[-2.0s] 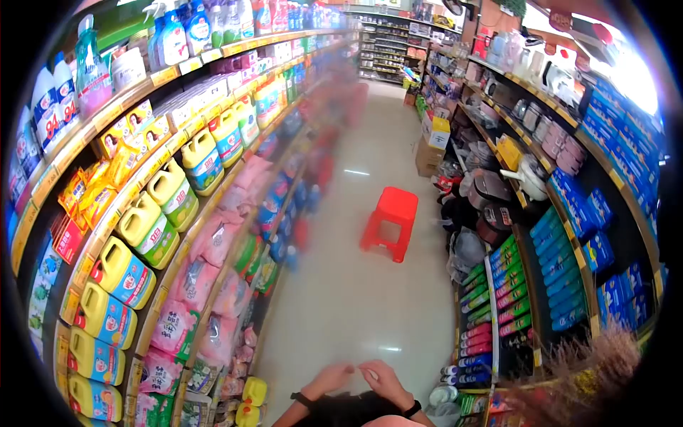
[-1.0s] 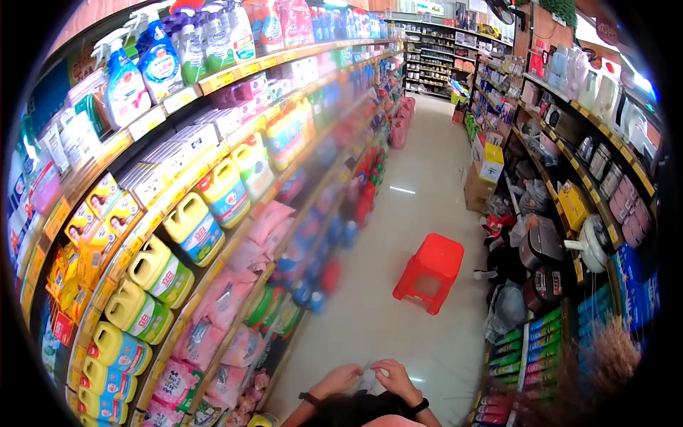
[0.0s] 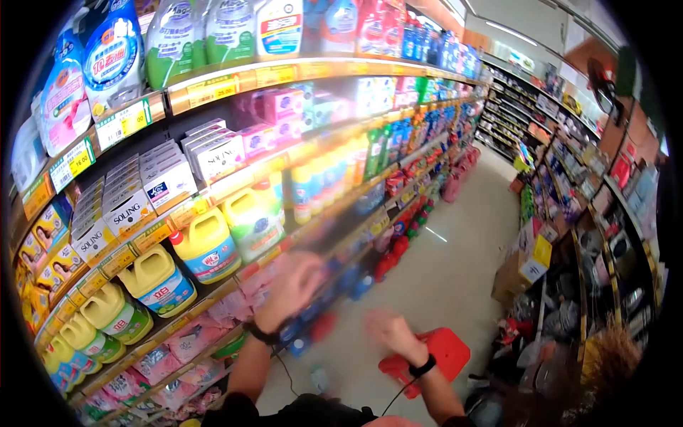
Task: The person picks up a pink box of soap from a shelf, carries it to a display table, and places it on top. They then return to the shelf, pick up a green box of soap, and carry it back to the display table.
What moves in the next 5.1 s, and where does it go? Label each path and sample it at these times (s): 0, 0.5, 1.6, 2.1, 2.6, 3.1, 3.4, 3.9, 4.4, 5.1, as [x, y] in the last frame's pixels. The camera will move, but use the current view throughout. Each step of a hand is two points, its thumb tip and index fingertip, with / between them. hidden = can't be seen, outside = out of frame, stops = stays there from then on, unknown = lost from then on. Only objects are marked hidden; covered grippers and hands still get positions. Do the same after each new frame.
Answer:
pink soap box pack: [259, 130] [259, 130] [271, 146] [284, 307] outside outside outside outside hidden hidden
left hand: [316, 274]/[318, 264] [266, 144]/[252, 115] [277, 154]/[275, 123] [294, 310]/[268, 304] outside outside outside unknown
right hand: [371, 326]/[367, 318] [303, 147]/[295, 126] [287, 145]/[282, 118] [295, 310]/[279, 296] outside outside outside unknown

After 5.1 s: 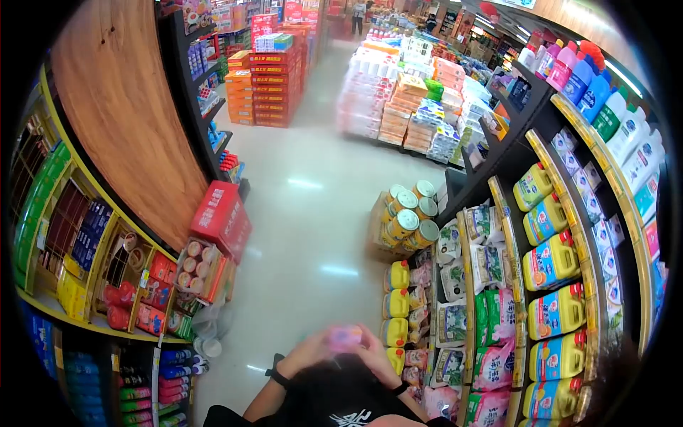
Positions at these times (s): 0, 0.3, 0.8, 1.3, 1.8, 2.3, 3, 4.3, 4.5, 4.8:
pink soap box pack: [345, 338] [350, 308] [382, 235] [388, 204] [360, 152] [333, 129] [328, 98] [304, 72] [299, 69] [294, 68]
left hand: [339, 351]/[338, 323] [343, 321]/[341, 292] [378, 243]/[376, 218] [385, 209]/[383, 189] [358, 153]/[355, 139] [334, 128]/[329, 118] [328, 98]/[325, 92] [303, 69]/[300, 66] [298, 69]/[295, 66] [293, 64]/[290, 63]
right hand: [349, 345]/[354, 324] [354, 311]/[357, 299] [385, 241]/[386, 229] [388, 208]/[386, 203] [360, 157]/[361, 155] [335, 132]/[338, 131] [329, 99]/[331, 100] [306, 75]/[308, 76] [301, 71]/[302, 71] [295, 72]/[297, 72]

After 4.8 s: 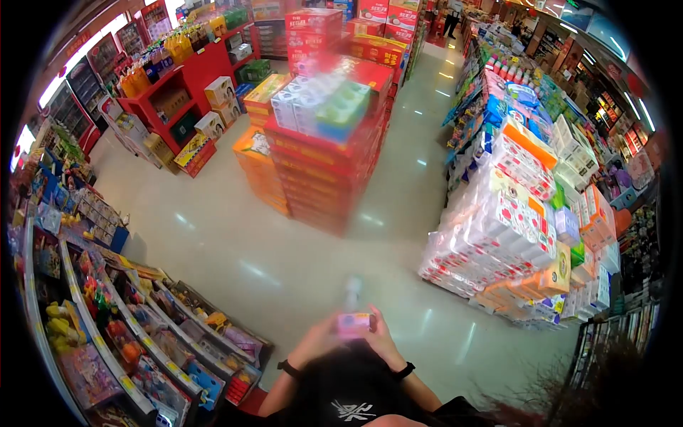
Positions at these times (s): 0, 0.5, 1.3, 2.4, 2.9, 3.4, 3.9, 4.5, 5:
pink soap box pack: [354, 326] [352, 229] [308, 111] [318, 71] [316, 64] [326, 70] stops
left hand: [349, 341]/[344, 312] [352, 236]/[342, 210] [300, 123]/[307, 102] [308, 79]/[316, 56] [310, 68]/[315, 56] [306, 75]/[309, 64] stops
right hand: [356, 327]/[363, 309] [353, 238]/[360, 218] [307, 118]/[312, 99] [320, 79]/[324, 64] [322, 72]/[323, 56] [329, 79]/[334, 64] stops

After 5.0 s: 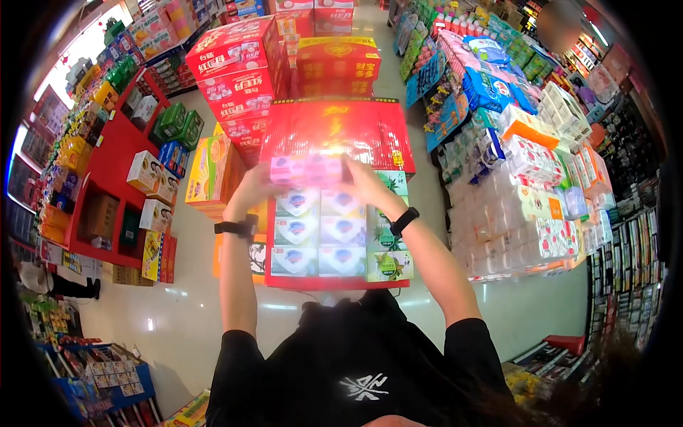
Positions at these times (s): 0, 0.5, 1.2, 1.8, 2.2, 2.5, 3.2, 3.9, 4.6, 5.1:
left hand: [285, 189]/[285, 168] [287, 191]/[284, 169] [283, 193]/[279, 165] [346, 322]/[342, 318] [450, 358]/[456, 352] [476, 386]/[481, 381] [488, 418]/[490, 418] outside outside outside
right hand: [337, 185]/[335, 163] [333, 188]/[331, 160] [340, 191]/[339, 153] [410, 323]/[408, 318] [448, 373]/[445, 369] [476, 394]/[477, 387] [487, 419]/[490, 416] outside outside outside

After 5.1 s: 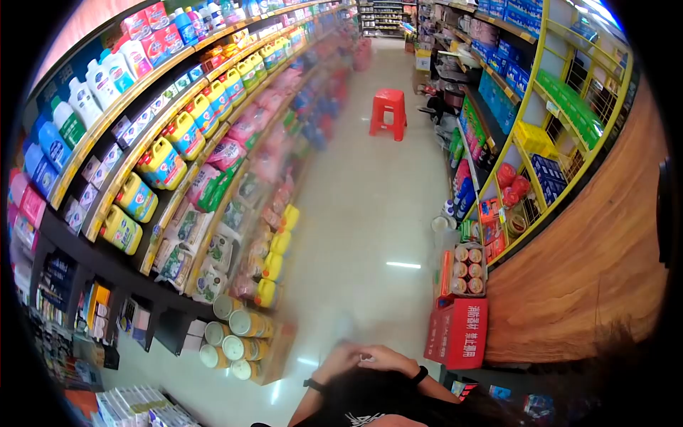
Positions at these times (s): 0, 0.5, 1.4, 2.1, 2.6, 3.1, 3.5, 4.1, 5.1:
left hand: [361, 358]/[366, 351] [345, 287]/[347, 282] [332, 199]/[333, 197] [362, 145]/[362, 147] [361, 125]/[362, 129] [349, 101]/[348, 102] [348, 101]/[346, 101] [362, 81]/[363, 81] [327, 68]/[319, 67]
right hand: [359, 363]/[353, 353] [357, 292]/[358, 293] [343, 221]/[344, 223] [366, 156]/[365, 158] [362, 116]/[361, 119] [354, 107]/[353, 109] [352, 100]/[350, 102] [364, 80]/[364, 82] [331, 62]/[330, 63]

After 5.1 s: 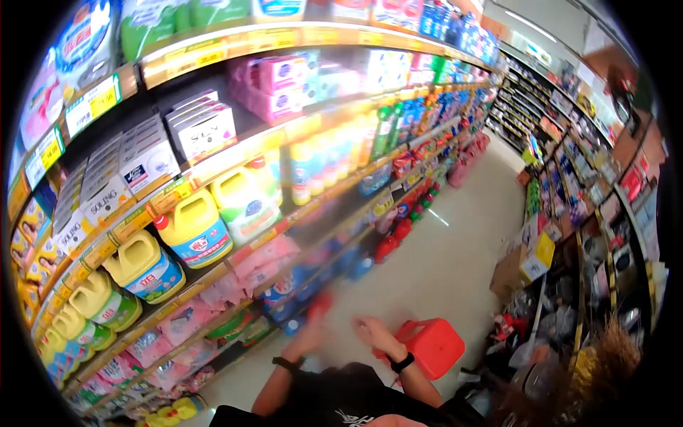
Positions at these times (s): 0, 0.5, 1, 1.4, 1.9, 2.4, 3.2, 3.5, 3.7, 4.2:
pink soap box pack: [282, 86] [282, 86] [280, 92] [280, 92] [303, 123] [278, 354] outside outside outside outside
left hand: [330, 335]/[319, 307] [323, 199]/[305, 156] [300, 105]/[262, 69] [293, 101]/[263, 76] [295, 140]/[285, 123] [279, 362]/[248, 358] outside outside outside unknown
right hand: [355, 328]/[353, 318] [332, 187]/[335, 149] [285, 96]/[296, 68] [293, 98]/[302, 71] [302, 122]/[315, 91] [290, 366]/[265, 349] outside outside outside unknown

